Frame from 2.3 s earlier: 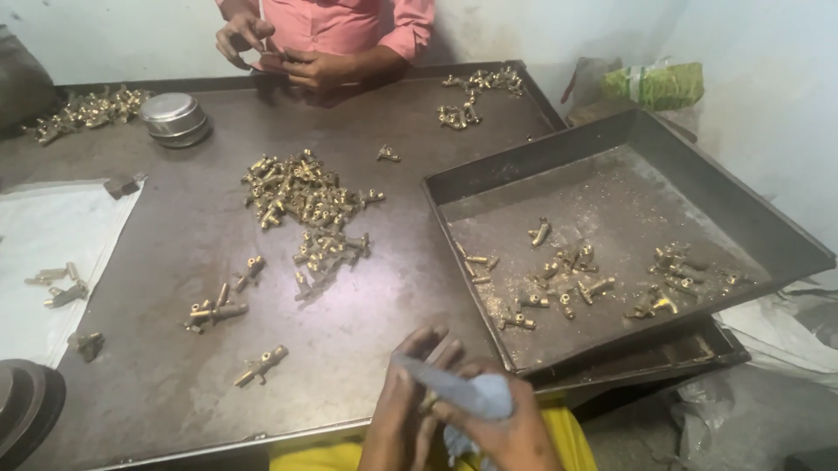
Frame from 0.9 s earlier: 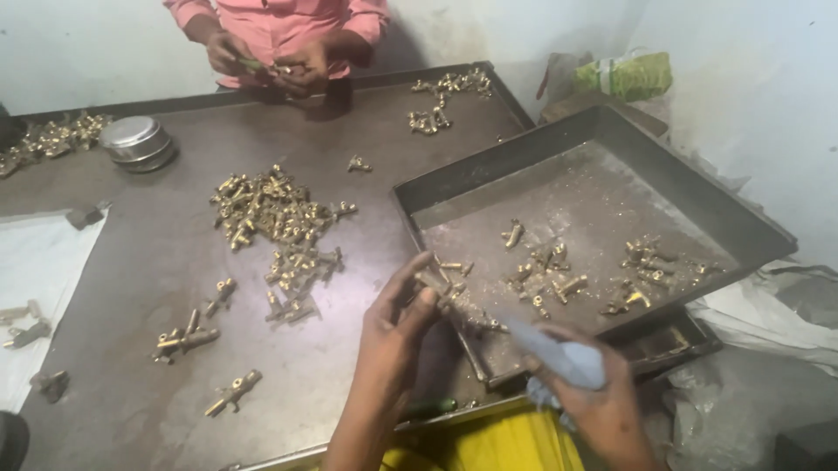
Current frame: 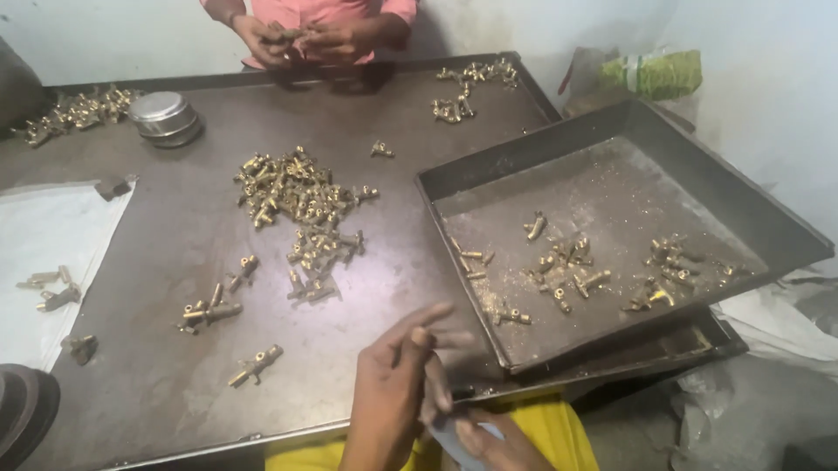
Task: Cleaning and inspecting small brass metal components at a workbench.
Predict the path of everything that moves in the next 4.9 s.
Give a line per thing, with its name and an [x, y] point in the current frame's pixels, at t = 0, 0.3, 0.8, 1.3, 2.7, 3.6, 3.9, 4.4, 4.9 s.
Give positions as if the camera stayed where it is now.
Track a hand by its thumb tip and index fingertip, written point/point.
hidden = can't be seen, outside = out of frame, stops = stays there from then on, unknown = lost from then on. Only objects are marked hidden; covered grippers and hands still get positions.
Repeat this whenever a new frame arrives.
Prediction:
pointed metal tool wrapped in blue cloth: [458, 434] [453, 421] [460, 432] [595, 282] [594, 284] [519, 342] [464, 395] [471, 369] [608, 318]
brass valve fitting: [429, 366] [420, 363] [365, 365] hidden [470, 417] [423, 391] [412, 385] [423, 375] [307, 264]
small brass pin: [473, 255] [473, 255] [473, 255] [487, 255] [502, 364] [484, 333] hidden hidden hidden
left hand: [425, 327]/[449, 309] [426, 320]/[432, 301] [363, 351]/[378, 317] [471, 264]/[486, 244] [495, 387]/[493, 386] [416, 380]/[429, 357] [382, 345]/[391, 316] [423, 378]/[417, 344] [336, 277]/[325, 257]
right hand: [459, 421]/[447, 407] [453, 415]/[452, 394] [467, 419]/[459, 397] [579, 285]/[596, 254] [554, 292]/[549, 298] [489, 355]/[491, 332] [453, 400]/[459, 369] [444, 395]/[449, 369] [591, 315]/[588, 322]

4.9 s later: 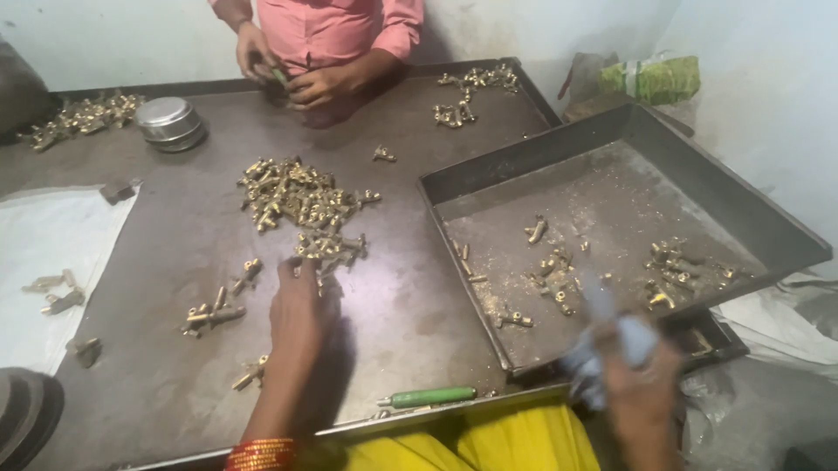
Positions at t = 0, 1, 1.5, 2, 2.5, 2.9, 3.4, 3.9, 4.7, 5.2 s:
pointed metal tool wrapped in blue cloth: [609, 330] [638, 293] [522, 375] [456, 419] [470, 415] [598, 285] [593, 287] [591, 282] [636, 277] [560, 305]
brass valve fitting: [513, 319] [480, 275] [464, 325] [401, 344] [396, 360] hidden hidden hidden [477, 320] [508, 404]
small brass pin: hidden hidden [468, 253] [468, 253] [468, 253] [468, 253] hidden hidden [522, 301] [536, 370]
left hand: [337, 285]/[327, 264] [473, 284]/[468, 247] [433, 313]/[454, 299] [422, 307]/[427, 290] [389, 342]/[404, 305] [456, 330]/[483, 285] [485, 257]/[488, 255] [465, 234]/[468, 230] [502, 317]/[503, 305] [515, 387]/[512, 379]
right hand: [592, 326]/[589, 333] [621, 298]/[626, 287] [502, 381]/[499, 343] [455, 412]/[450, 380] [480, 409]/[463, 391] [587, 291]/[602, 257] [581, 292]/[598, 261] [580, 289]/[597, 260] [618, 275]/[623, 253] [548, 301]/[553, 286]

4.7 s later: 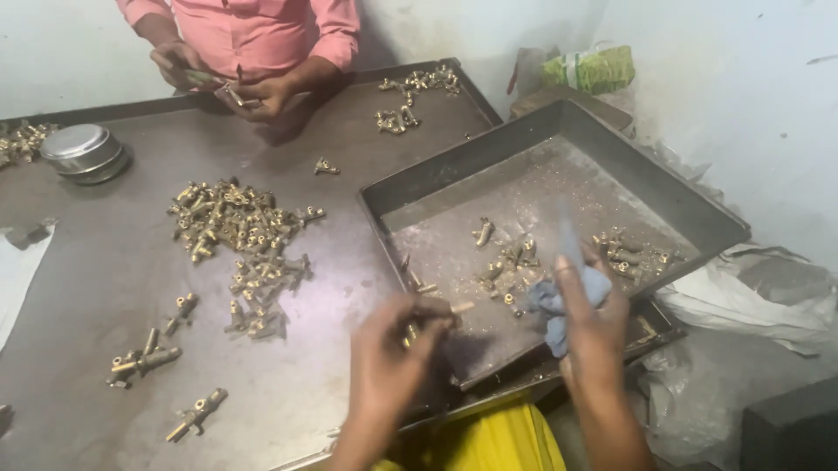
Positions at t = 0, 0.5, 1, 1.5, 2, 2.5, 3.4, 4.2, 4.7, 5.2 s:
pointed metal tool wrapped in blue cloth: [574, 268] [501, 305] [520, 279] [481, 357] [455, 390] [413, 418] [565, 275] [489, 379] [428, 442] [430, 450]
brass valve fitting: [411, 335] [447, 417] [380, 404] [370, 411] [361, 417] [390, 436] [246, 353] stops
brass valve fitting: hidden hidden hidden [483, 283] [483, 283] [483, 283] hidden [403, 324] [380, 378] [389, 410]
small brass pin: [460, 307] [474, 380] [425, 363] [428, 350] [408, 375] hidden hidden hidden hidden hidden
left hand: [444, 325]/[445, 312] [461, 397]/[455, 390] [418, 380]/[406, 371] [388, 387]/[405, 369] [340, 385]/[350, 348] [367, 391]/[385, 361] [505, 271]/[495, 272] [398, 332]/[391, 295] [363, 327]/[399, 315] [369, 348]/[390, 324]
right hand: [555, 268]/[560, 245] [489, 302]/[494, 286] [496, 297]/[508, 292] [446, 366]/[453, 346] [428, 398]/[433, 369] [393, 446]/[403, 410] [550, 277]/[572, 261] [481, 386]/[473, 356] [422, 437]/[405, 423] [430, 424]/[404, 428]

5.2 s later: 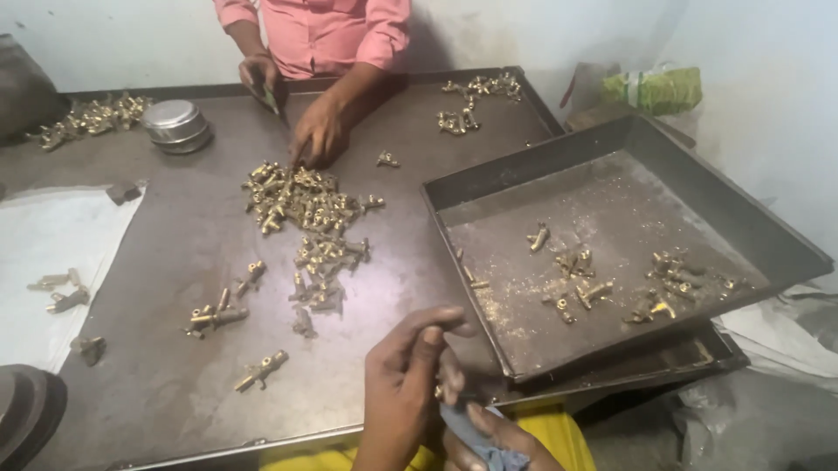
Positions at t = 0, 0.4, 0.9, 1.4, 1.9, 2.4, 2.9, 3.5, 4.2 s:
pointed metal tool wrapped in blue cloth: [474, 434] [452, 434] [444, 421] [599, 271] [591, 277] [595, 276] [523, 305] [555, 294] [495, 369]
brass valve fitting: [441, 389] [389, 371] [406, 379] hidden hidden hidden [491, 405] [440, 417] hidden
small brass pin: hidden hidden hidden hidden hidden [522, 303] [502, 327] [474, 360] [459, 350]
left hand: [429, 327]/[447, 309] [412, 332]/[435, 321] [395, 342]/[407, 307] [425, 351]/[459, 304] [515, 318]/[513, 316] [520, 309]/[529, 298] [510, 386]/[505, 374] [475, 383]/[464, 394] [415, 391]/[428, 362]
right hand: [476, 410]/[449, 410] [453, 420]/[444, 392] [437, 419]/[430, 384] [584, 280]/[593, 243] [579, 280]/[595, 250] [583, 279]/[597, 248] [514, 309]/[515, 294] [532, 295]/[535, 299] [477, 372]/[479, 349]

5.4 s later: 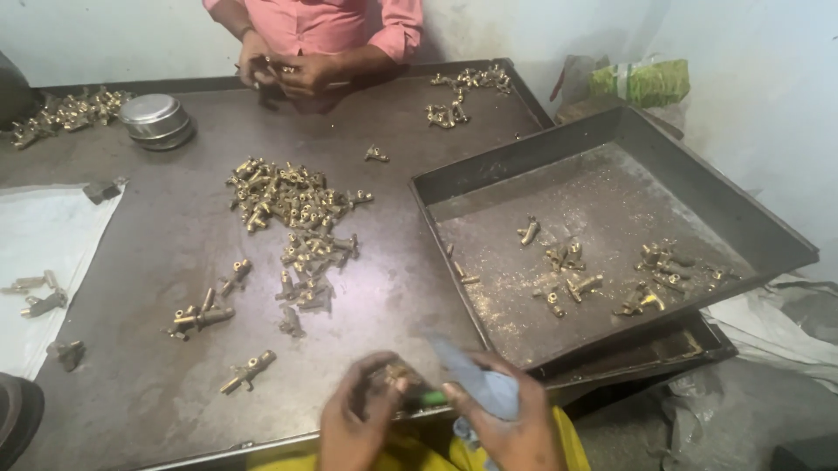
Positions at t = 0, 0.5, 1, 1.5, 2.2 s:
pointed metal tool wrapped in blue cloth: [477, 379] [648, 266] [641, 268] [516, 371] [458, 432]
brass valve fitting: [397, 379] [309, 324] stops
brass valve fitting: [555, 304] [555, 304] [550, 268] [435, 308] [420, 364]
left hand: [396, 382]/[391, 356] [486, 289]/[495, 257] [553, 280]/[549, 264] [426, 307]/[420, 276] [409, 320]/[439, 317]
right hand: [448, 388]/[455, 356] [640, 260]/[649, 250] [635, 266]/[642, 253] [511, 374]/[500, 348] [458, 416]/[440, 390]

